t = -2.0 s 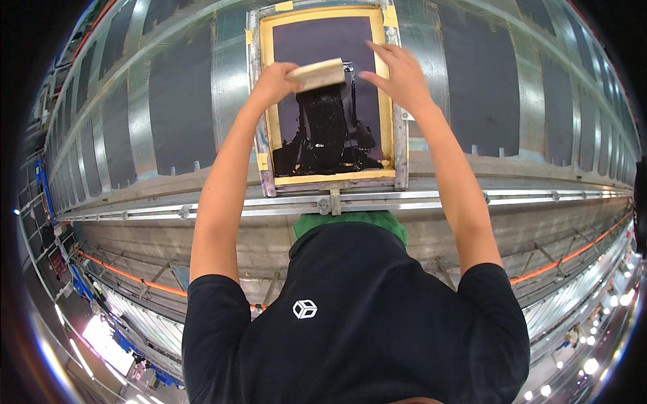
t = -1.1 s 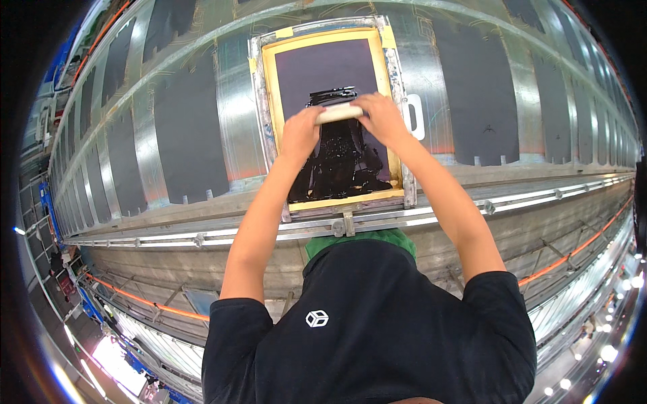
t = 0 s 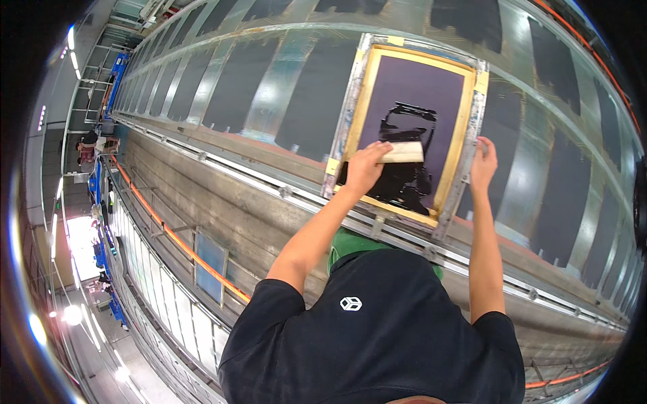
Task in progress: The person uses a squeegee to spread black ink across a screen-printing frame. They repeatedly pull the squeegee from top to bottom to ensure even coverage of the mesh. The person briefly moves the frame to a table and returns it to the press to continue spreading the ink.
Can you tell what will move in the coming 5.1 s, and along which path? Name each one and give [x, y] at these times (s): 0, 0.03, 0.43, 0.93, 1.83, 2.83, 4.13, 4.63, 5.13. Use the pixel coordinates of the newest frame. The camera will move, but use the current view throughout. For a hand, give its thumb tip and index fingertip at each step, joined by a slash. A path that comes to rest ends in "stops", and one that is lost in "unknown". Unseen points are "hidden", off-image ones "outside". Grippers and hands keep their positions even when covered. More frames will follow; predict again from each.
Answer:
wooden squeegee: [398, 153] [378, 144] [332, 126] [347, 99] [335, 143] [294, 157] [234, 121] [242, 96] [234, 110]
screen-printing frame: [408, 131] [391, 125] [344, 115] [339, 114] [339, 114] [320, 109] [246, 98] stops
left hand: [376, 156]/[386, 144] [364, 152]/[373, 139] [316, 132]/[323, 119] [333, 103]/[340, 95] [316, 141]/[325, 135] [279, 165]/[287, 151] [225, 124]/[229, 116] [233, 98]/[237, 92] [226, 112]/[229, 105]
right hand: [477, 139]/[477, 137] [464, 133]/[464, 131] [409, 123]/[411, 122] [360, 113]/[361, 92] [349, 155]/[347, 142] [381, 99]/[383, 99] [241, 130]/[241, 118] [251, 102]/[249, 92] [277, 106]/[286, 99]

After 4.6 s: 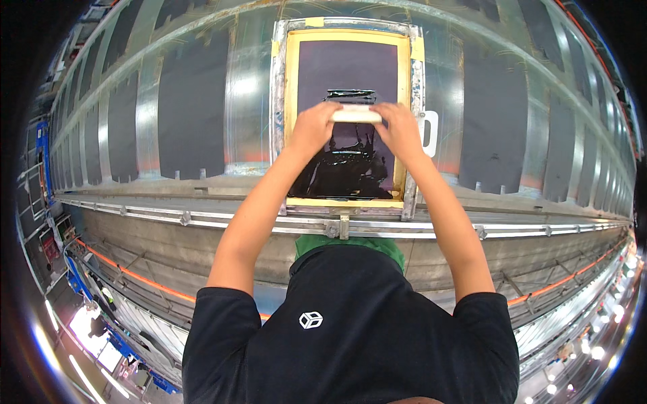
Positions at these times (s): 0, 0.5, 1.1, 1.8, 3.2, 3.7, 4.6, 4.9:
wooden squeegee: [356, 114] [341, 137] [318, 183] [201, 177] [203, 133] [207, 174] [134, 177] [139, 173]
screen-printing frame: [348, 113] [348, 113] [311, 106] [206, 121] [199, 124] [213, 118] [133, 139] [137, 139]
left hand: [331, 117]/[340, 107] [323, 143]/[327, 131] [298, 194]/[310, 177] [193, 187]/[195, 176] [192, 138]/[195, 127] [196, 181]/[200, 168] [132, 186]/[132, 178] [133, 179]/[138, 172]
right hand: [378, 124]/[372, 109] [422, 129]/[430, 119] [401, 91]/[399, 88] [260, 101]/[265, 97] [216, 138]/[211, 124] [274, 104]/[283, 93] [156, 120]/[161, 118] [160, 121]/[166, 118]

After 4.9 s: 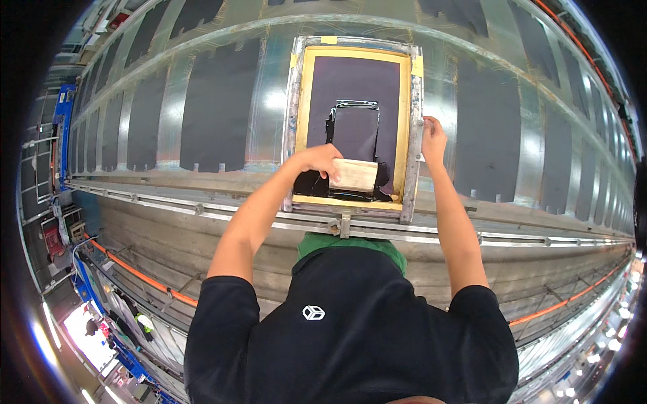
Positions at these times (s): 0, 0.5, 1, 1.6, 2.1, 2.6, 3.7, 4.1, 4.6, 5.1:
wooden squeegee: [353, 175] [359, 135] [360, 114] [352, 138] [314, 147] [214, 144] [219, 147] [225, 150] [221, 123] [177, 151]
screen-printing frame: [353, 125] [353, 123] [353, 123] [353, 123] [333, 118] [220, 121] [215, 122] [215, 122] [234, 122] [187, 124]
left hand: [338, 180]/[341, 173] [338, 138]/[348, 129] [340, 114]/[348, 105] [332, 142]/[341, 132] [295, 157]/[303, 141] [205, 152]/[205, 141] [206, 151]/[210, 143] [210, 154]/[216, 146] [212, 129]/[214, 120] [170, 160]/[170, 149]
right hand: [425, 121]/[425, 120] [376, 144]/[372, 130] [378, 122]/[373, 107] [423, 135]/[434, 126] [417, 107]/[416, 106] [284, 107]/[287, 106] [235, 155]/[229, 142] [240, 159]/[234, 146] [293, 109]/[297, 104] [230, 99]/[236, 98]

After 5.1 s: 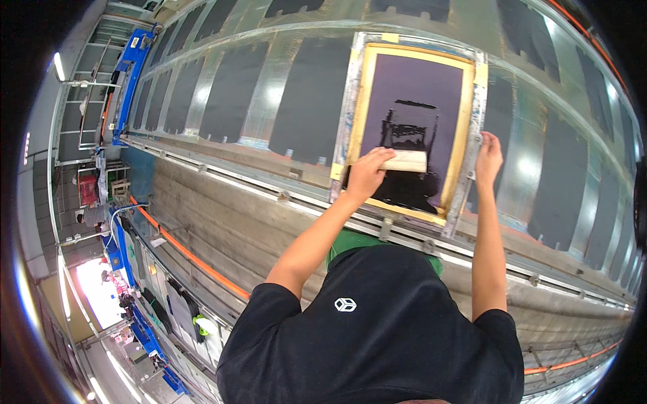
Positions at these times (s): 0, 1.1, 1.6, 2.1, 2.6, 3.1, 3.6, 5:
wooden squeegee: [402, 161] [330, 116] [327, 113] [315, 168] [319, 121] [237, 129] [231, 109] [227, 147]
screen-printing frame: [411, 129] [320, 111] [320, 111] [320, 111] [334, 117] [249, 105] [243, 107] [237, 106]
left hand: [380, 166]/[392, 154] [314, 118]/[321, 111] [311, 115]/[318, 108] [300, 168]/[310, 159] [304, 126]/[311, 117] [229, 134]/[230, 125] [224, 114]/[227, 106] [218, 149]/[223, 141]
right hand: [487, 134]/[484, 133] [346, 127]/[343, 113] [344, 123]/[340, 110] [331, 180]/[332, 163] [403, 113]/[404, 111] [292, 96]/[296, 96] [282, 99]/[286, 99] [232, 155]/[235, 143]

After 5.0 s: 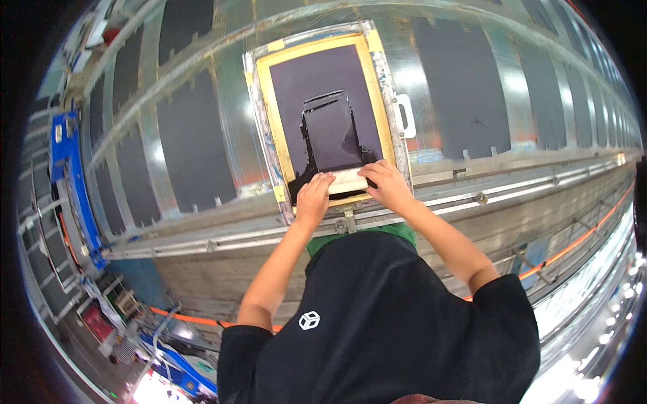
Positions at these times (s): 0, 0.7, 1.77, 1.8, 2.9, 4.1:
wooden squeegee: [346, 181] [327, 174] [206, 170] [204, 161] [217, 191] [152, 210]
screen-printing frame: [327, 119] [318, 117] [206, 159] [206, 159] [206, 159] [154, 183]
left hand: [324, 191]/[332, 177] [309, 190]/[317, 173] [198, 183]/[200, 174] [195, 174]/[195, 165] [206, 198]/[207, 187] [151, 219]/[145, 212]
right hand: [366, 188]/[361, 170] [389, 82]/[386, 80] [229, 135]/[235, 121] [221, 138]/[225, 122] [232, 195]/[224, 182] [171, 162]/[174, 159]

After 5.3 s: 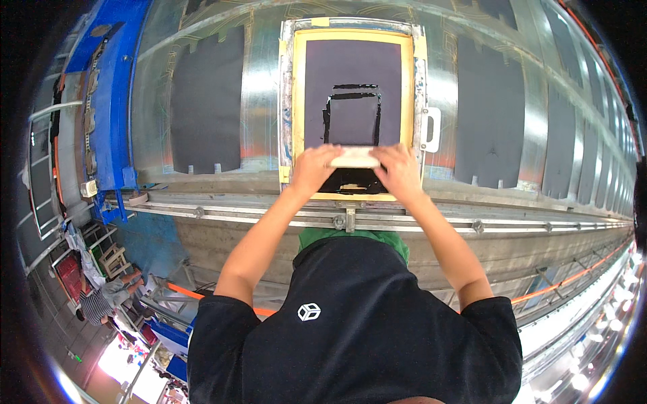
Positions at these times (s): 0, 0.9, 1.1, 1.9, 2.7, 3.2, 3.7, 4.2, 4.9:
wooden squeegee: [354, 158] [363, 160] [363, 180] [216, 169] [219, 128] [211, 118] [215, 111] [215, 159] [216, 177]
screen-printing frame: [353, 111] [354, 110] [352, 112] [213, 122] [207, 124] [207, 124] [207, 124] [207, 124] [219, 118]
left hand: [334, 163]/[341, 150] [344, 171]/[352, 155] [344, 186]/[357, 173] [209, 179]/[208, 168] [205, 137]/[209, 124] [199, 125]/[202, 116] [203, 117]/[207, 106] [204, 164]/[206, 154] [206, 183]/[210, 171]
right hand: [377, 168]/[373, 153] [434, 110]/[440, 103] [432, 95]/[430, 94] [275, 93]/[278, 92] [232, 132]/[228, 119] [228, 119]/[221, 110] [231, 113]/[227, 105] [252, 143]/[267, 128] [281, 85]/[284, 82]

